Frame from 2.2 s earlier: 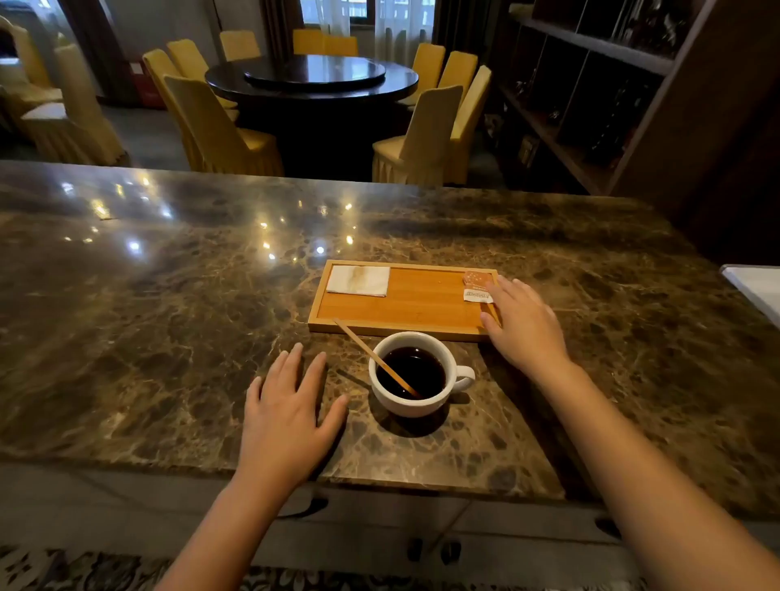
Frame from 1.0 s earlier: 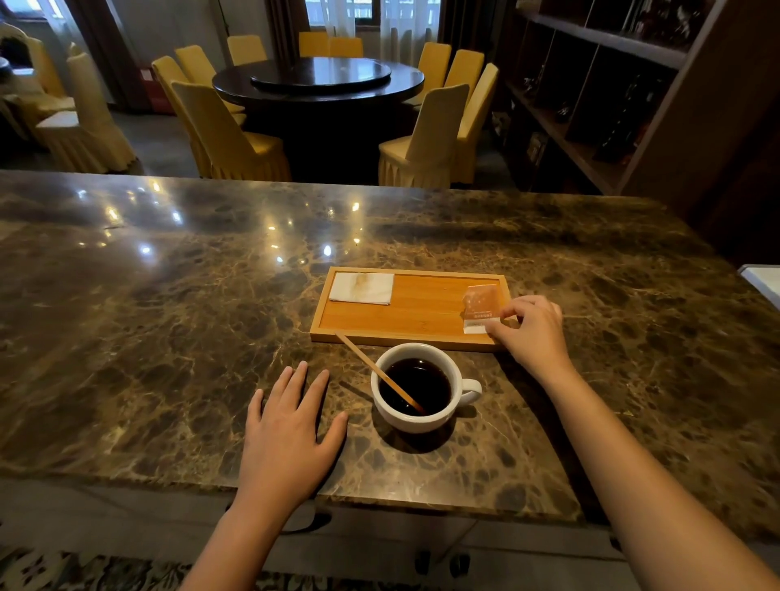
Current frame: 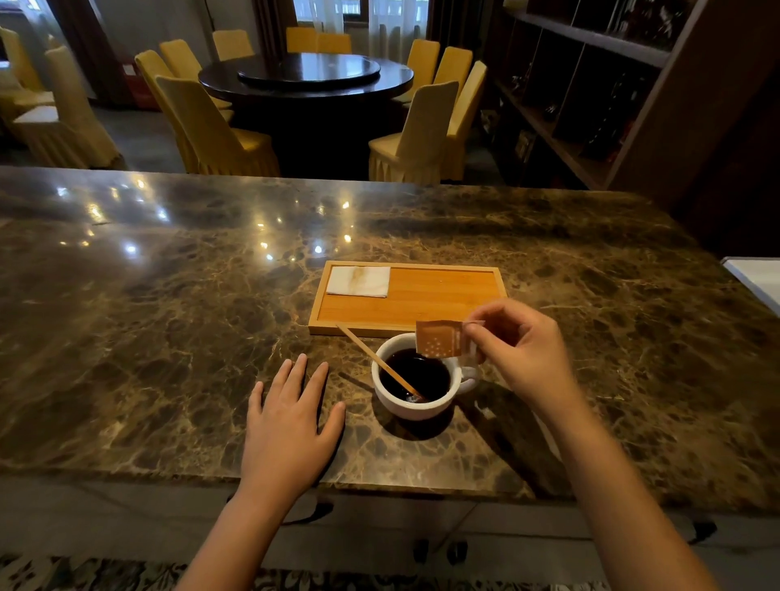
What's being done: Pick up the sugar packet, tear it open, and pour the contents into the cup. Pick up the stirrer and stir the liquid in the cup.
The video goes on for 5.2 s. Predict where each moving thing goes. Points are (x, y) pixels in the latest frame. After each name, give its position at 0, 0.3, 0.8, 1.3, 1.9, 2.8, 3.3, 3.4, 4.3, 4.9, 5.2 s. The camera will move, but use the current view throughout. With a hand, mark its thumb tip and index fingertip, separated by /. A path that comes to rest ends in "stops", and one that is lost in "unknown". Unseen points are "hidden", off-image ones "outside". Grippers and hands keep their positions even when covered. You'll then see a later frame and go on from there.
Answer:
brown and white sugar packet: (445, 339) (431, 343) (466, 313) (491, 285) (473, 291) (479, 288) stops
wooden stirrer: (379, 361) (379, 361) (379, 361) (379, 361) (379, 361) (379, 361) (356, 339) (402, 350) (436, 356) (436, 371) (450, 363)
right hand: (465, 328)/(462, 323) (450, 331)/(447, 326) (484, 318)/(481, 318) (504, 296)/(505, 294) (478, 300)/(475, 281) (415, 295)/(412, 282) (355, 337)/(349, 324) (372, 326)/(369, 321) (448, 353)/(437, 350) (454, 364)/(437, 359) (461, 363)/(442, 356)

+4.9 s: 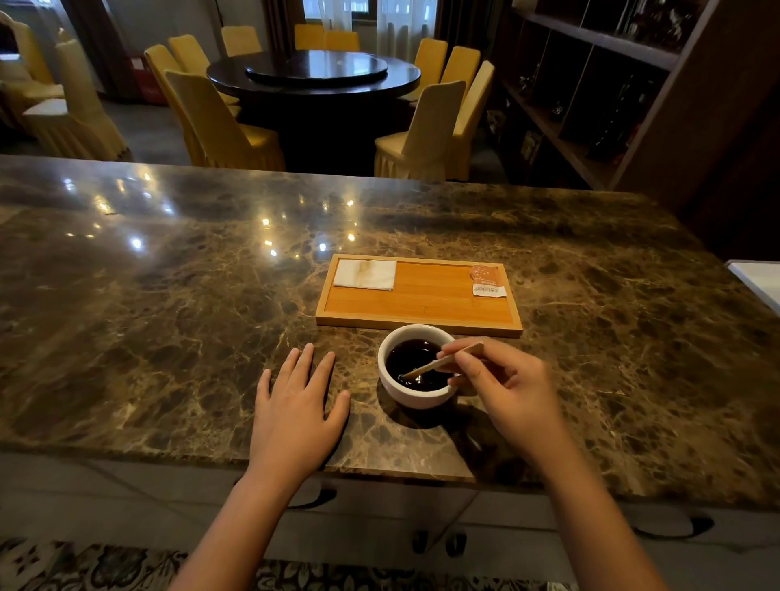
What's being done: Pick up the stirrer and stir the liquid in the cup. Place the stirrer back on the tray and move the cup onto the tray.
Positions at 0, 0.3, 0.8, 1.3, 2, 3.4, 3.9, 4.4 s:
wooden stirrer: (441, 361) (455, 353) (445, 352) (455, 365) (463, 363) (378, 252) (356, 283) (356, 296)
right hand: (459, 353)/(442, 349) (466, 352)/(447, 346) (464, 346)/(458, 344) (469, 350)/(459, 353) (471, 355)/(457, 357) (385, 253)/(376, 243) (357, 301)/(356, 297) (418, 300)/(409, 285)

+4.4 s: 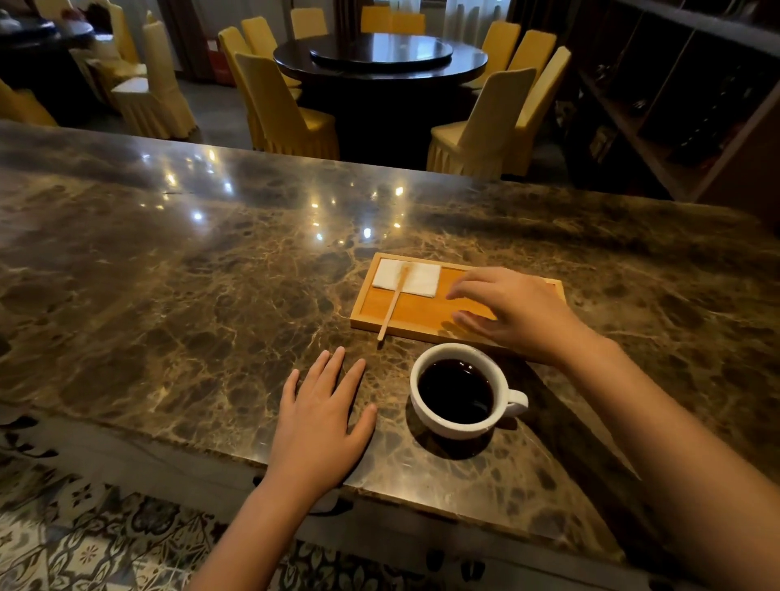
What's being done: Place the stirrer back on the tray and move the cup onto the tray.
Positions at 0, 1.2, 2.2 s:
white coffee cup: (458, 391) (475, 357) (486, 293)
right hand: (460, 316)/(452, 298) (533, 360)/(514, 375) (536, 295)/(519, 308)

